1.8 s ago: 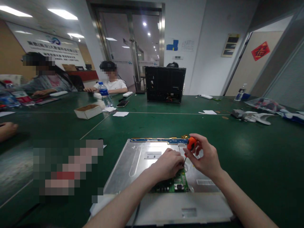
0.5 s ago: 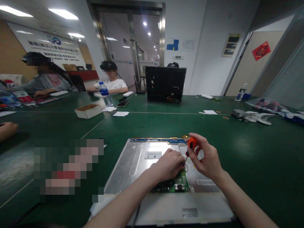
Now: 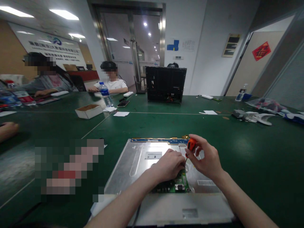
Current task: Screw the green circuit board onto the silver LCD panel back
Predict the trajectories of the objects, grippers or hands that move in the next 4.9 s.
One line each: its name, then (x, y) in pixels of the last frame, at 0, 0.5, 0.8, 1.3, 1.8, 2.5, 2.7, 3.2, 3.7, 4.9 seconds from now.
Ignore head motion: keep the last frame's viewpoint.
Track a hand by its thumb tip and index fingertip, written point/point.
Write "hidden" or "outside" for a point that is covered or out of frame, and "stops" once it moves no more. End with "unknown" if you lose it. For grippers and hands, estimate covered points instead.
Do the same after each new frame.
orange and black screwdriver: (190, 149) (191, 149) (193, 148) (193, 148) (194, 145) (212, 162) (213, 165) (213, 169) (214, 169) (206, 166)
left hand: (181, 167)/(185, 168) (181, 167)/(182, 170) (178, 166)/(182, 165) (156, 152)/(156, 153) (152, 156)/(156, 159) (181, 186)/(186, 185) (183, 186)/(186, 186) (181, 184)/(186, 187) (182, 185)/(188, 190) (184, 189)/(189, 192)
right hand: (188, 149)/(189, 137) (188, 148)/(192, 137) (191, 147)/(195, 136) (190, 146)/(193, 136) (191, 144)/(194, 134) (211, 156)/(215, 145) (215, 159)/(218, 150) (216, 161)/(219, 152) (216, 162)/(219, 153) (203, 158)/(206, 145)

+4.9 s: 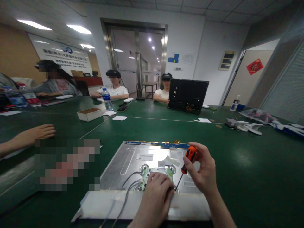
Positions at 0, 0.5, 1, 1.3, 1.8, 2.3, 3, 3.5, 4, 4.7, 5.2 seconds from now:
orange and black screwdriver: (187, 164) (181, 164) (181, 164) (181, 163) (180, 165) (179, 165) (178, 164) (178, 165) (181, 166) (180, 166) (179, 164)
right hand: (185, 158)/(188, 146) (178, 161)/(180, 150) (178, 161)/(180, 150) (178, 161)/(180, 150) (177, 162)/(179, 153) (177, 164)/(179, 153) (177, 165)/(177, 152) (175, 164)/(177, 154) (177, 163)/(180, 153) stops

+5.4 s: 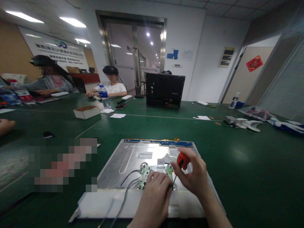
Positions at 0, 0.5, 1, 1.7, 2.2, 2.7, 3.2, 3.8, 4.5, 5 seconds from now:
left hand: (167, 187)/(173, 190) (167, 187)/(173, 190) (167, 187)/(174, 190) (167, 187)/(174, 189) (168, 187)/(174, 190) (168, 188)/(174, 190) (172, 198)/(177, 189) (178, 221)/(176, 200) (178, 220)/(176, 199) (179, 216)/(178, 199)
right hand: (175, 162)/(177, 152) (178, 163)/(177, 151) (178, 165)/(175, 149) (178, 164)/(176, 150) (174, 162)/(175, 152) (176, 164)/(176, 150) (174, 166)/(175, 151) (180, 166)/(178, 151) (174, 168)/(177, 155) (177, 165)/(179, 153)

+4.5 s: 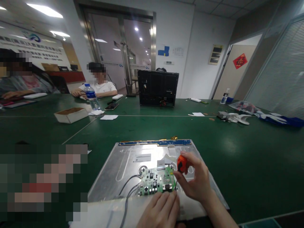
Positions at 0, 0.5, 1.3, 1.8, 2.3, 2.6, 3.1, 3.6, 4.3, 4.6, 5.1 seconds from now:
left hand: (184, 223)/(179, 200) (184, 218)/(181, 200) (182, 216)/(181, 199) (182, 217)/(181, 200) (183, 217)/(181, 201) (182, 215)/(181, 201) stops

